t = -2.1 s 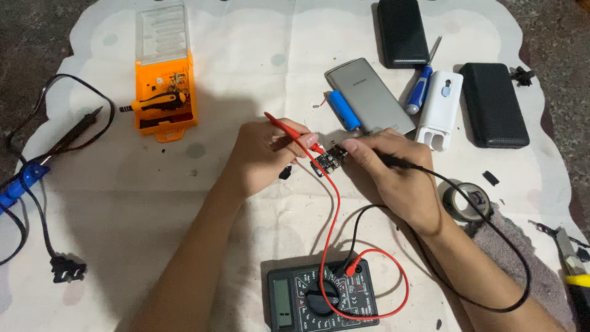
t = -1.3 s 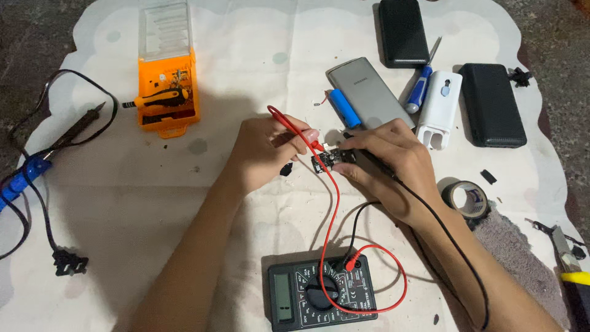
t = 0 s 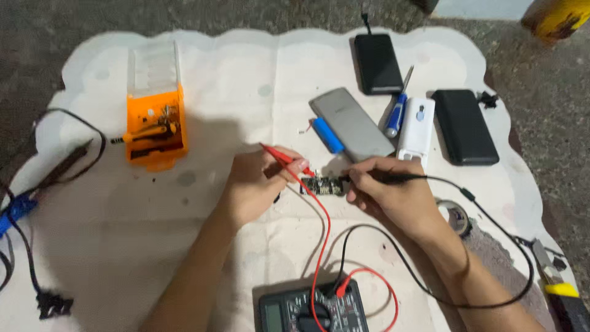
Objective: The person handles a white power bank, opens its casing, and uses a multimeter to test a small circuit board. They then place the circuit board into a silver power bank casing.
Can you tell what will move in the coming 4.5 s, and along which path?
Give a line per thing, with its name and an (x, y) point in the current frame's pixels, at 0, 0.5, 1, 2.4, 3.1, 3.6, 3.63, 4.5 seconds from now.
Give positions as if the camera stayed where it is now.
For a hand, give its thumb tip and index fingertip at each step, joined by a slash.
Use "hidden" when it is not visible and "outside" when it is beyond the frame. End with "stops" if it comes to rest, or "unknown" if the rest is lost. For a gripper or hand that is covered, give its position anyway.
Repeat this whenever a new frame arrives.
right hand: (355, 172)/(347, 176) (352, 178)/(349, 181) (351, 174)/(348, 179) (351, 171)/(347, 174) (356, 153)/(349, 170) (350, 160)/(349, 176) (349, 160)/(349, 176) (350, 153)/(346, 168)

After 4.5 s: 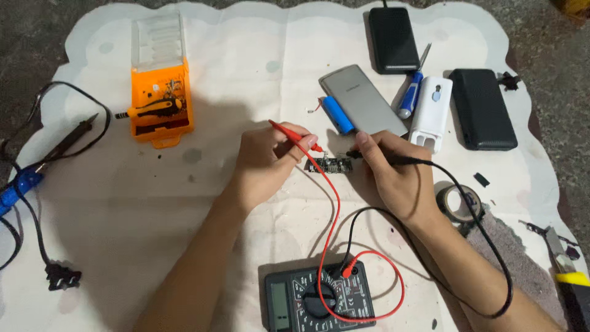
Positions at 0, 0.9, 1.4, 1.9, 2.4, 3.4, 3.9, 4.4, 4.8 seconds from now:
red multimeter probe: (298, 138) (298, 142) (299, 142) (300, 143) (299, 141) (298, 148) (300, 148) (306, 149) (305, 147)
left hand: (311, 138)/(308, 139) (313, 142)/(308, 143) (314, 142)/(309, 144) (315, 141)/(311, 142) (315, 142)/(306, 149) (314, 149)/(308, 149) (316, 149)/(307, 150) (322, 151)/(312, 152) (321, 150)/(314, 149)
right hand: (361, 138)/(356, 154) (361, 144)/(358, 166) (359, 145)/(361, 162) (361, 143)/(362, 158) (357, 146)/(359, 163) (361, 143)/(356, 166) stops

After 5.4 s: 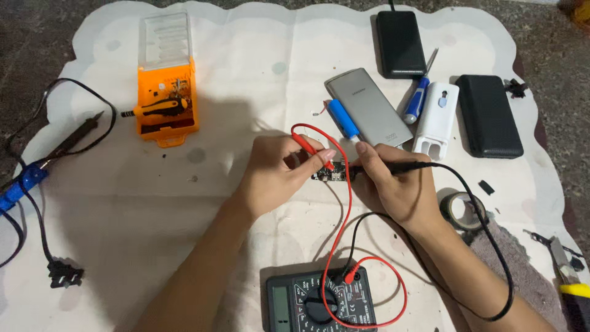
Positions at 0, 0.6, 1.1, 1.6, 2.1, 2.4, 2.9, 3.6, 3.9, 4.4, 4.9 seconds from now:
small black circuit board: (333, 172) (333, 172) (333, 172) (333, 172) (333, 172) (333, 172) (333, 172) (333, 172) (333, 172) (345, 177) (441, 195)
red multimeter probe: (313, 151) (313, 151) (312, 149) (313, 150) (293, 137) (297, 143) (294, 138) (288, 135) (254, 115) (218, 116) (209, 143)
black multimeter probe: (388, 168) (388, 167) (389, 166) (389, 167) (391, 167) (391, 167) (389, 165) (399, 164) (358, 221) (305, 269) (305, 269)
blue cylindrical battery: (343, 119) (343, 119) (343, 119) (343, 119) (343, 119) (343, 119) (343, 119) (343, 119) (343, 119) (343, 119) (343, 135)
left hand: (330, 154)/(320, 153) (329, 154)/(321, 151) (329, 154)/(320, 150) (330, 152)/(322, 150) (310, 136)/(301, 147) (312, 143)/(303, 151) (309, 139)/(302, 147) (303, 132)/(299, 143) (261, 114)/(267, 134) (207, 130)/(212, 99) (343, 140)/(324, 139)
right hand: (362, 146)/(358, 175) (361, 147)/(359, 174) (361, 147)/(357, 171) (361, 147)/(359, 174) (362, 147)/(360, 174) (361, 148)/(358, 173) (361, 146)/(361, 174) (366, 146)/(366, 161) (371, 247)/(353, 207) (339, 200)/(340, 163) (471, 203)/(460, 203)

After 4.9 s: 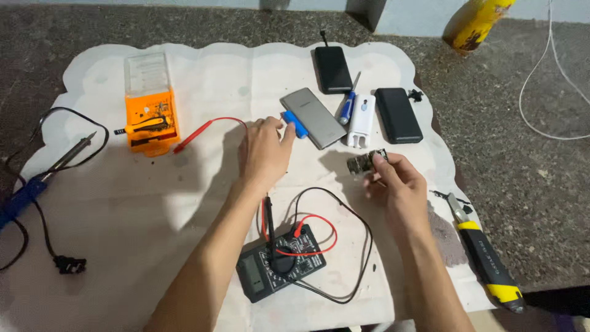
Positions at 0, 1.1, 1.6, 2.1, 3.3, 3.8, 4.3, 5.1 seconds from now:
small black circuit board: (366, 162) (380, 170) (354, 154) (333, 141) (329, 144) (329, 141) (325, 147) (324, 146)
blue cylindrical battery: (295, 124) (276, 171) (286, 111) (269, 99) (305, 136) (291, 64) (318, 67) (323, 67)
silver power bank casing: (314, 118) (314, 118) (314, 118) (314, 118) (314, 118) (314, 118) (314, 118) (302, 128)
left hand: (294, 126)/(282, 128) (287, 171)/(278, 151) (285, 119)/(277, 114) (262, 114)/(261, 102) (303, 151)/(299, 134) (292, 75)/(286, 67) (317, 50)/(309, 70) (303, 118)/(290, 121)
right hand: (377, 159)/(372, 161) (395, 178)/(385, 159) (339, 151)/(343, 141) (318, 141)/(347, 120) (317, 139)/(347, 127) (318, 138)/(351, 124) (310, 145)/(348, 128) (301, 154)/(334, 135)

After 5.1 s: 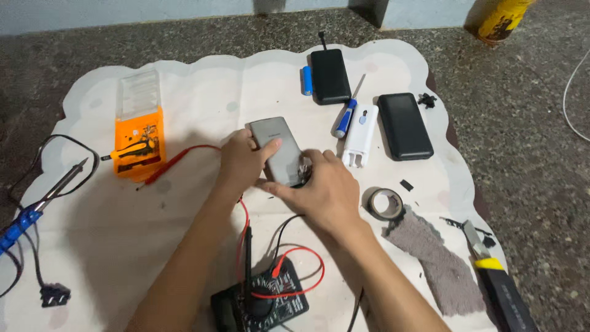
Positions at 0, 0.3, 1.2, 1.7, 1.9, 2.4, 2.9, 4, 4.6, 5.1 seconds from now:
small black circuit board: (304, 170) (423, 244) (459, 241) (473, 240) (484, 244) (474, 240) (360, 329) outside outside outside
silver power bank casing: (278, 151) (274, 154) (278, 149) (279, 149) (281, 151) (270, 168) outside outside (139, 330) outside
white plastic port cover: hidden hidden hidden hidden hidden (256, 139) outside hidden outside outside
left hand: (278, 141)/(266, 144) (268, 145)/(256, 148) (270, 143)/(258, 143) (269, 143)/(259, 134) (268, 141)/(256, 129) (262, 176)/(238, 142) outside outside/(204, 317) (72, 328)/(103, 286) outside
right hand: (268, 188)/(309, 159) (388, 234)/(402, 224) (422, 215)/(449, 205) (436, 226)/(472, 213) (459, 232)/(473, 218) (487, 237)/(466, 213) outside/(361, 292) outside (332, 331)/(315, 303) outside

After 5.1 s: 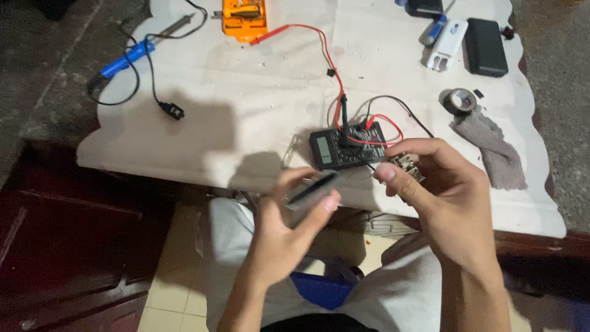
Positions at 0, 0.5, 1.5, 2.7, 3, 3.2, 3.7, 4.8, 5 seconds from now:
small black circuit board: (404, 170) (420, 227) (367, 219) (377, 234) (373, 234) (372, 239) (378, 234) (412, 46) hidden
silver power bank casing: (309, 197) (355, 244) (373, 246) (373, 253) (370, 253) (370, 256) (374, 254) (399, 73) (393, 41)
left hand: (329, 205)/(318, 177) (387, 261)/(374, 220) (398, 265)/(397, 263) (400, 272)/(392, 269) (395, 271)/(387, 272) (394, 272)/(384, 273) (396, 273)/(387, 263) (423, 85)/(417, 72) (429, 27)/(425, 25)
right hand: (384, 175)/(390, 155) (417, 232)/(419, 207) (394, 231)/(383, 201) (428, 262)/(399, 220) (415, 260)/(390, 224) (419, 263)/(389, 224) (428, 269)/(398, 220) (441, 67)/(438, 52) unknown

